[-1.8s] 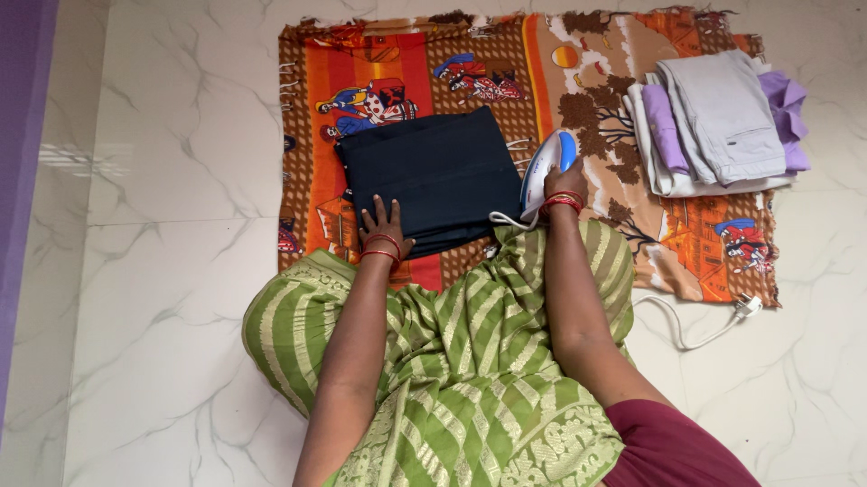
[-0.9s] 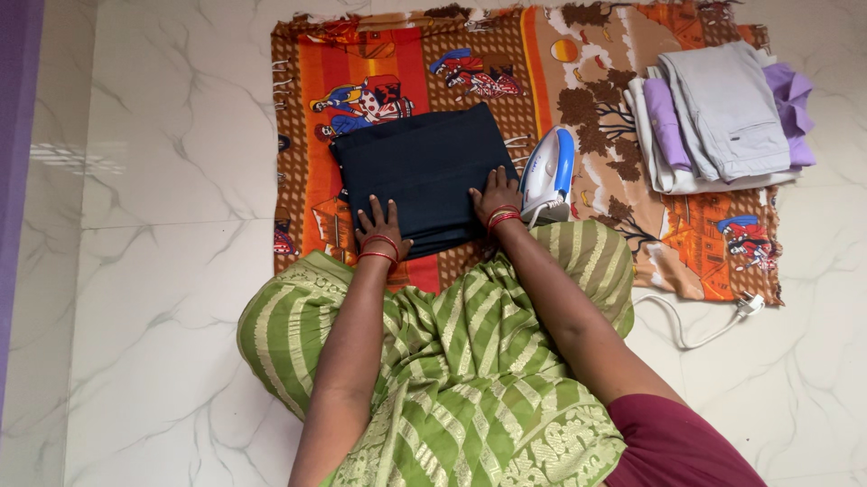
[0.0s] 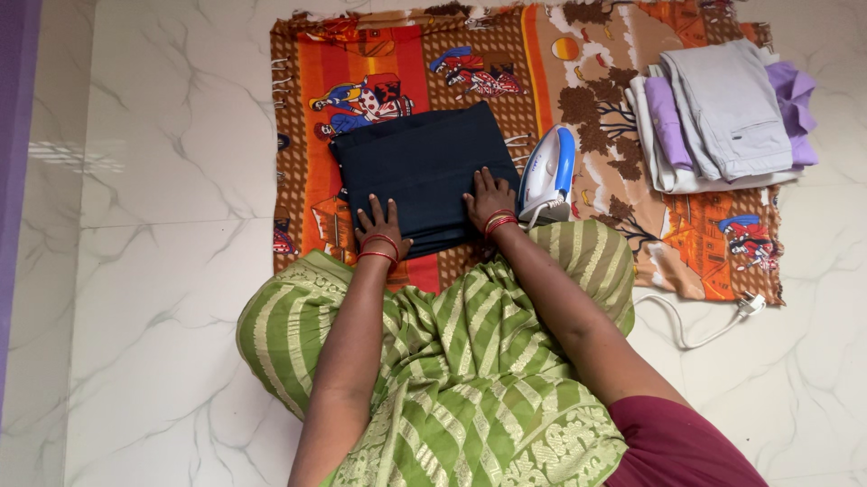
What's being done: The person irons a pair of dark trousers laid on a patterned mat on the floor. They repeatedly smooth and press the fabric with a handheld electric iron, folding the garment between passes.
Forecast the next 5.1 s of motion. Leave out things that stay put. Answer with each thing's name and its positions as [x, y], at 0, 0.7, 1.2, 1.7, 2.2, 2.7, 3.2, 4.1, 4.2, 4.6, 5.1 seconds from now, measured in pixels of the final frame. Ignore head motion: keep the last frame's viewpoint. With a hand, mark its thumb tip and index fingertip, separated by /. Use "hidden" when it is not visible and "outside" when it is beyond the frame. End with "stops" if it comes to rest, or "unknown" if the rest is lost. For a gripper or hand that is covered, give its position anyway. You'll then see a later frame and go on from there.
blue and white electric iron: [547, 173] [547, 173] [547, 173] [547, 173] [547, 173] [547, 173] [547, 173] [547, 173] [547, 173] [544, 158] [471, 174]
right hand: [466, 195]/[479, 171] [465, 190]/[494, 167] [468, 185]/[496, 163] [467, 192]/[483, 167] [458, 190]/[484, 161] [464, 181]/[496, 155] [465, 179]/[501, 147] [555, 148]/[588, 121] [558, 155]/[597, 135] [542, 166]/[563, 145] [488, 171]/[497, 160]

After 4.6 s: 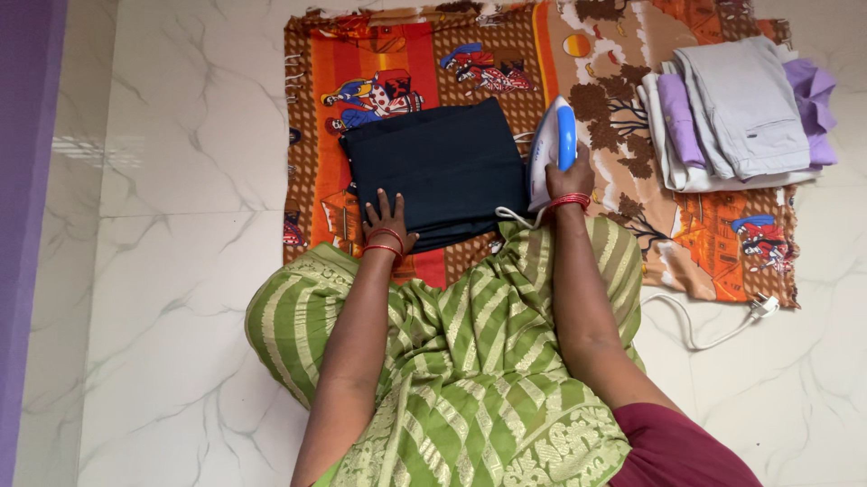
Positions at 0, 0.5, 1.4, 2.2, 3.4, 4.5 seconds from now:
blue and white electric iron: [554, 156] [480, 171] [445, 220] [464, 205] [469, 189] [469, 189]
left hand: [416, 237]/[398, 193] [416, 238]/[396, 194] [387, 180]/[381, 188] [409, 209]/[391, 190] [412, 227]/[391, 191] [412, 227]/[392, 191]
right hand: [552, 164]/[574, 143] [497, 169]/[506, 157] [447, 229]/[452, 210] [470, 209]/[484, 195] [477, 197]/[491, 185] [478, 199]/[490, 184]

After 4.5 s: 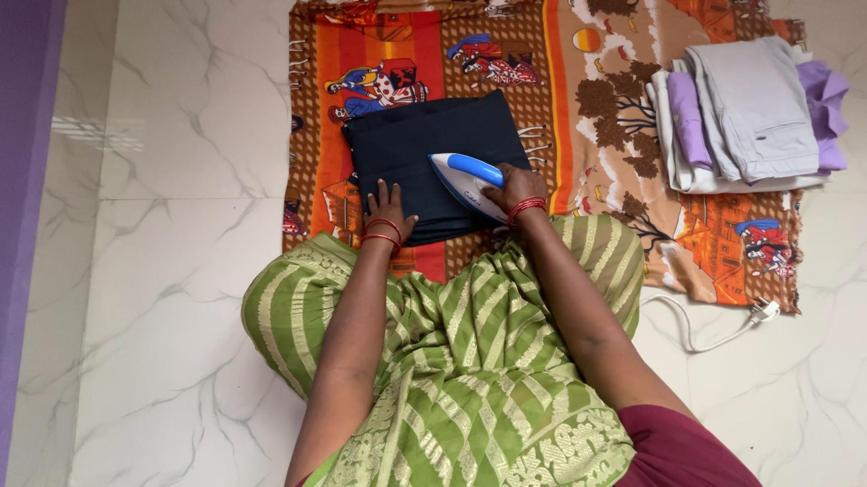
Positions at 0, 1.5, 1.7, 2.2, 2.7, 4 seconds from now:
blue and white electric iron: [474, 183] [498, 157] [490, 161] [480, 153] [475, 139] [488, 131]
left hand: [415, 219]/[395, 183] [422, 224]/[396, 185] [423, 224]/[397, 184] [427, 227]/[411, 188] stops
right hand: [482, 193]/[495, 178] [508, 184]/[519, 151] [510, 185]/[506, 152] [494, 170]/[502, 144] [475, 139]/[499, 132] [488, 129]/[511, 120]

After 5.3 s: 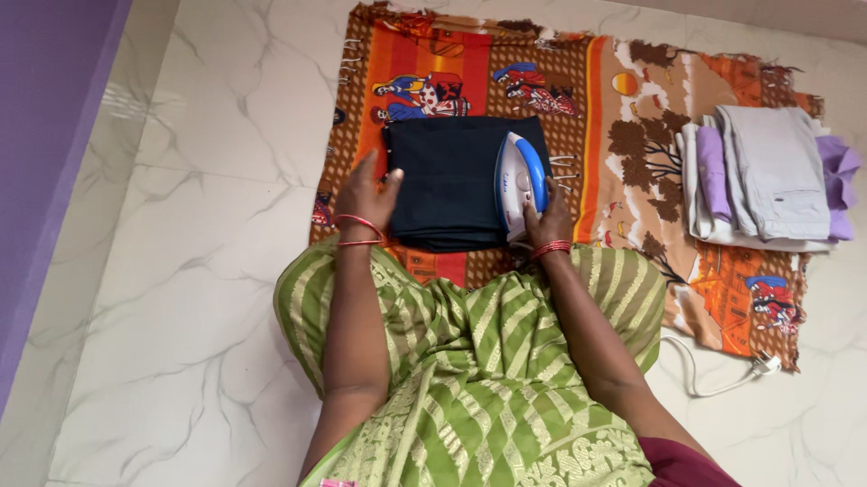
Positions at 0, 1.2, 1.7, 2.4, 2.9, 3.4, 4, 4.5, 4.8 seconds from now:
blue and white electric iron: [520, 185] [454, 226] [423, 234] [437, 202] [418, 168] [443, 207] [446, 173] [466, 177] [507, 165]
left hand: [398, 173]/[371, 150] [281, 167]/[281, 160] [286, 168]/[285, 161] [293, 166]/[293, 159] [277, 159]/[324, 129] [286, 161]/[357, 125] [429, 224]/[418, 207] stops
right hand: [526, 204]/[553, 179] [476, 244]/[469, 207] [452, 247]/[429, 217] [442, 223]/[455, 189] [418, 179]/[425, 141] [448, 230]/[464, 187] [448, 183]/[472, 148] [469, 191]/[493, 157] [513, 169]/[543, 144]

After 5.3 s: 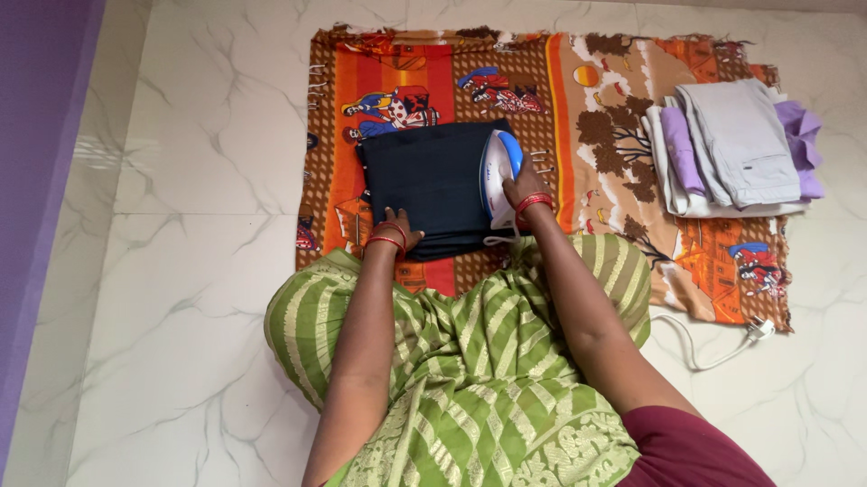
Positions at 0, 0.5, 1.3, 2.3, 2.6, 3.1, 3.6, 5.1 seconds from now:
blue and white electric iron: [501, 176] [505, 194] [482, 206] [521, 186] [520, 183] [525, 177] [507, 178] [482, 182]
right hand: [508, 180]/[530, 151] [508, 206]/[524, 189] [493, 220]/[499, 195] [517, 184]/[542, 165] [517, 189]/[546, 166] [522, 185]/[554, 165] [513, 191]/[534, 174] [490, 203]/[506, 173]

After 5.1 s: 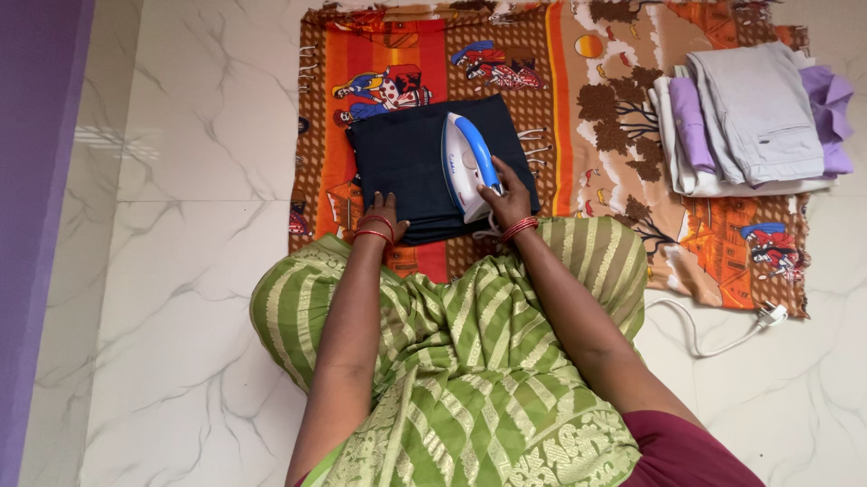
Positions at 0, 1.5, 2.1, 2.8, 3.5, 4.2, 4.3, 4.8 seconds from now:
blue and white electric iron: [469, 165] [423, 215] [491, 199] [404, 227] [423, 185] [414, 150] [413, 149] [423, 144]
left hand: [406, 223]/[389, 192] [345, 185]/[346, 176] [373, 198]/[371, 190] [320, 168]/[319, 159] [339, 167]/[341, 158] [411, 212]/[393, 200] [414, 217]/[396, 199] [420, 222]/[397, 196]
right hand: [478, 187]/[494, 155] [463, 231]/[439, 202] [532, 208]/[515, 183] [426, 239]/[409, 213] [429, 209]/[437, 186] [414, 149]/[429, 121] [414, 146]/[430, 118] [425, 142]/[440, 113]

